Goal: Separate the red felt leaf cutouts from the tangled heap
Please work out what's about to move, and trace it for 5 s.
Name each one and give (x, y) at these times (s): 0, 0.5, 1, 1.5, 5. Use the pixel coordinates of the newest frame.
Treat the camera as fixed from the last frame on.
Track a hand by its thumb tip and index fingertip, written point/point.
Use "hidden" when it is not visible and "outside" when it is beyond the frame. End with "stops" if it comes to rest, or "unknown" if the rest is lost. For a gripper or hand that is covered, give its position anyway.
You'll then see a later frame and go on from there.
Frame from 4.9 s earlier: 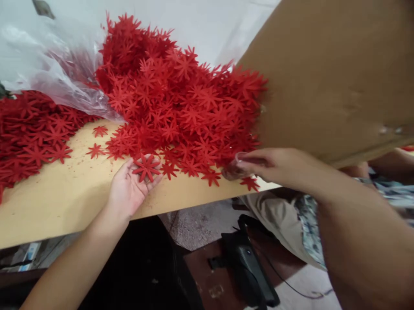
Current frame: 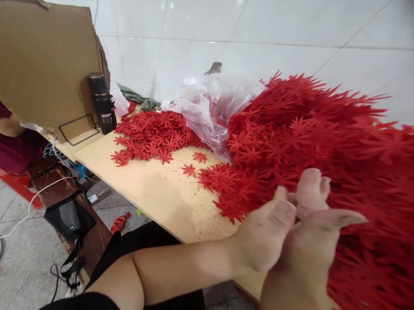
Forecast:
left hand: (286, 191)/(308, 180) (263, 179)/(298, 174) (273, 192)/(298, 182) (240, 174)/(281, 175) (260, 188)/(289, 177)
right hand: (340, 216)/(300, 173) (294, 218)/(321, 187) (344, 200)/(291, 177) (280, 195)/(281, 166) (302, 203)/(277, 165)

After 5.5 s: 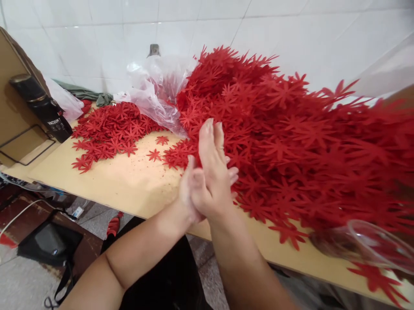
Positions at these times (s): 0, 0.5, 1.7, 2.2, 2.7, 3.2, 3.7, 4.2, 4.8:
small stack of red felt leaf cutouts: hidden hidden (196, 148) (197, 148) (205, 149) (207, 150) (217, 165) (207, 157) (195, 145)
left hand: (189, 157)/(214, 147) (185, 149)/(205, 138) (194, 145)/(193, 147) (200, 144)/(200, 149) (205, 149)/(205, 151) (207, 153)/(203, 154) (215, 169)/(216, 164) (211, 161)/(209, 159) (195, 140)/(194, 137)
right hand: (195, 174)/(207, 124) (193, 164)/(192, 132) (203, 152)/(204, 150) unknown

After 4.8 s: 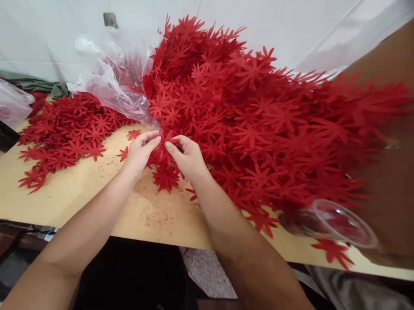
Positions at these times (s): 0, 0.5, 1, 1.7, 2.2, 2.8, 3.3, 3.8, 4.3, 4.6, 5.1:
small stack of red felt leaf cutouts: (164, 145) (173, 140) (173, 145) (173, 147) (171, 143) (167, 144) (169, 150) (170, 150) (165, 148) stops
left hand: (164, 139)/(162, 135) (169, 143)/(176, 142) (168, 148)/(167, 143) (175, 143)/(174, 141) (167, 144)/(167, 149) (161, 138)/(157, 142) (155, 150)/(161, 143) (168, 146)/(166, 151) (162, 143)/(159, 144) (163, 148)/(161, 140) (160, 140)/(155, 142)
right hand: (163, 144)/(167, 146) (171, 147)/(180, 133) (189, 137)/(189, 143) (172, 145)/(170, 151) (167, 150)/(169, 154) (182, 139)/(184, 159) (178, 140)/(181, 152) (173, 143)/(171, 157) (166, 151)/(169, 154) (173, 145)/(176, 154) (178, 141)/(183, 154)

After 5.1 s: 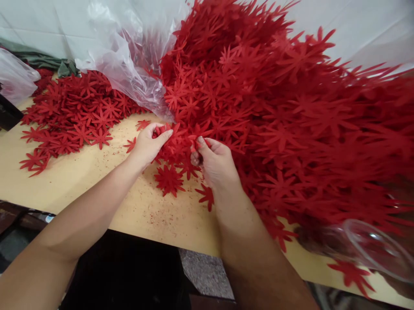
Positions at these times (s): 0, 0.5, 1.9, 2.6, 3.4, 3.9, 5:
small stack of red felt leaf cutouts: (176, 138) (181, 142) (191, 138) (186, 138) (180, 141) (181, 138) (186, 138)
left hand: (172, 131)/(166, 132) (190, 148)/(188, 140) (193, 148)/(185, 150) (190, 144)/(182, 148) (186, 136)/(186, 131) (181, 140)/(178, 144) (182, 135)/(177, 137)
right hand: (196, 134)/(197, 149) (188, 140)/(192, 146) (197, 133)/(197, 151) (223, 125)/(219, 137) (182, 146)/(184, 136) (181, 145)/(183, 137) (206, 131)/(207, 142)

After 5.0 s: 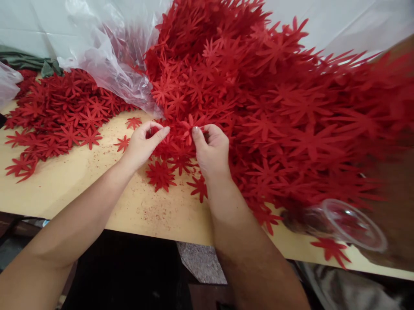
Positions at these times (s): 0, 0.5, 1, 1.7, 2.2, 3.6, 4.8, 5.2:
small stack of red felt leaf cutouts: (173, 133) (167, 131) (164, 129) (160, 126) (163, 128) (182, 130) (169, 133) (170, 133)
left hand: (170, 131)/(164, 133) (163, 133)/(162, 135) (161, 126)/(159, 133) (160, 123)/(153, 134) (165, 128)/(159, 136) (174, 135)/(173, 131) (167, 138)/(169, 140) (167, 135)/(157, 147)
right hand: (192, 126)/(194, 136) (175, 137)/(182, 138) (191, 125)/(193, 142) (195, 124)/(199, 130) (190, 130)/(196, 127) (201, 126)/(205, 130) (166, 143)/(169, 132) (168, 141)/(170, 138)

